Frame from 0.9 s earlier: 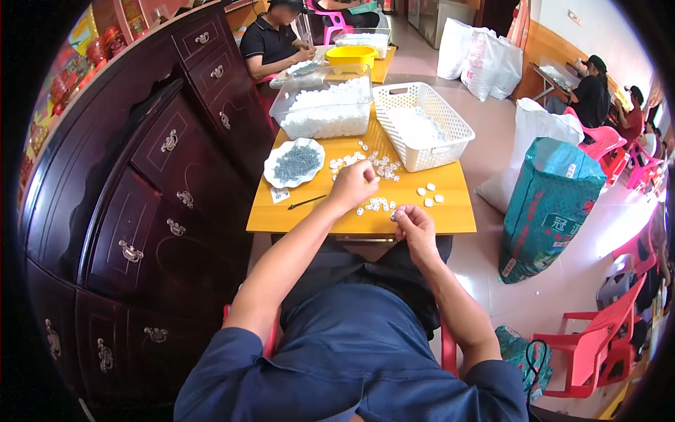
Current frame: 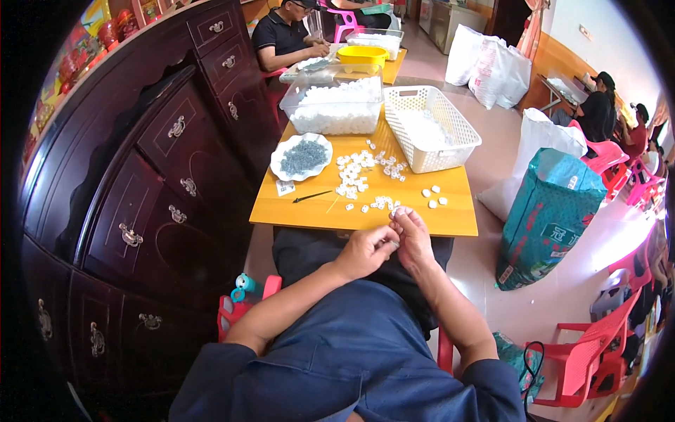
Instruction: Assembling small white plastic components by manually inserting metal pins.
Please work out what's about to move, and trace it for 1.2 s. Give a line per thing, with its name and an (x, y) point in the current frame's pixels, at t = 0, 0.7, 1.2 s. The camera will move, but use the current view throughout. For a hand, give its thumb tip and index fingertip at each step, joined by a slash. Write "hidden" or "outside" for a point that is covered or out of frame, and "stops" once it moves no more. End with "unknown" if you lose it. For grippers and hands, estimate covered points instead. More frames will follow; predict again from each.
small white plastic component with metal pin: (399, 212) (380, 225) (378, 226)
left hand: (393, 243)/(394, 241) (359, 226)/(361, 221) (360, 225)/(361, 217)
right hand: (400, 210)/(397, 211) (384, 223)/(383, 222) (383, 224)/(381, 223)

